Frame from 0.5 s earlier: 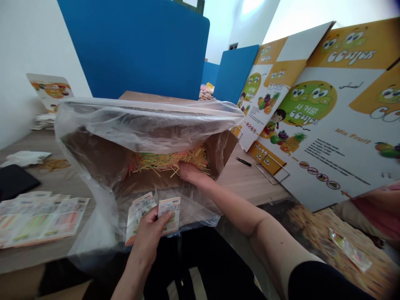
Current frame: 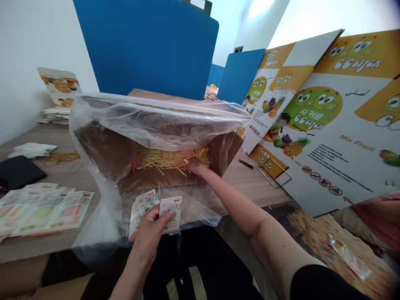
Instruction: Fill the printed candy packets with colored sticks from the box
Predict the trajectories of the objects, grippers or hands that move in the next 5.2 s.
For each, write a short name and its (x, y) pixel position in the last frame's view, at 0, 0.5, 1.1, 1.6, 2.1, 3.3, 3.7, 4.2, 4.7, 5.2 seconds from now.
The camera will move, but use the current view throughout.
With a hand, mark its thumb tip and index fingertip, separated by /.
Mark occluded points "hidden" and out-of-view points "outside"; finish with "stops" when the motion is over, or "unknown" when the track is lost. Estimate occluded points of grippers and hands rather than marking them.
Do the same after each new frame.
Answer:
printed candy packet: (170, 214) (174, 212) hidden hidden (182, 189) (186, 207) (176, 202) (177, 204) (178, 207) (183, 207)
bunch of colored candy sticks: hidden (194, 163) hidden hidden (198, 163) hidden (190, 194) (189, 196) (189, 199) (195, 185)

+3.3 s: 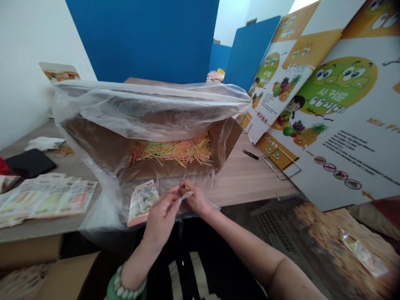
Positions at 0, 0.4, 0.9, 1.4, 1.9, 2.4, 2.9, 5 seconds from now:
printed candy packet: (181, 198) (171, 193) (173, 194) (173, 198) (179, 198) (175, 205) (165, 202) (77, 193)
bunch of colored candy sticks: hidden (188, 185) (186, 188) (184, 190) (188, 177) (176, 188) (166, 201) hidden
left hand: (180, 200)/(182, 202) (176, 191)/(173, 187) (174, 189)/(175, 190) (176, 196)/(174, 201) (181, 199)/(174, 207) (180, 198)/(174, 206) (166, 191)/(168, 188) (139, 191)/(133, 182)

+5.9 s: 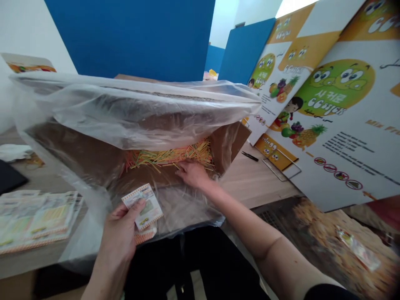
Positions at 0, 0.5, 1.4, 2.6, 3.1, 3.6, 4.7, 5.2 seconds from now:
printed candy packet: (143, 207) (181, 216) (176, 222) (177, 226) (178, 226) (179, 201) hidden hidden
bunch of colored candy sticks: hidden hidden hidden (198, 148) (202, 146) (176, 180) hidden hidden
left hand: (151, 199)/(146, 198) (184, 211)/(183, 218) (181, 214)/(182, 219) (181, 216)/(184, 218) (183, 217)/(185, 217) (172, 206)/(175, 205) unknown
right hand: (173, 174)/(174, 174) (184, 157)/(182, 154) (192, 160)/(189, 155) (195, 151)/(194, 146) (197, 149)/(194, 152) (176, 187)/(181, 193) (179, 189)/(178, 183) (321, 148)/(310, 151)

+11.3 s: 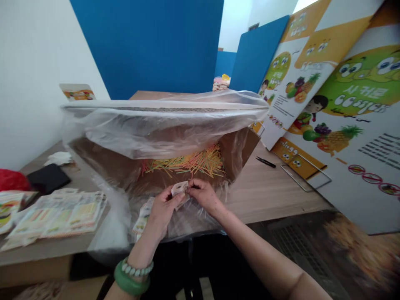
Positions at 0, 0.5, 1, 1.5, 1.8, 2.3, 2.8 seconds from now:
printed candy packet: (180, 194) (172, 208) (75, 220) (58, 209) (59, 213) stops
printed candy packet: hidden hidden (150, 217) (154, 215) (156, 214) (162, 224) (200, 216)
left hand: (187, 192)/(184, 185) (169, 205)/(174, 200) (70, 207)/(68, 207) (57, 209)/(54, 200) (115, 224)/(120, 215) (167, 218)/(166, 212) (197, 207)/(201, 207)
right hand: (187, 189)/(191, 192) (166, 219)/(165, 214) (168, 210)/(167, 211) unknown

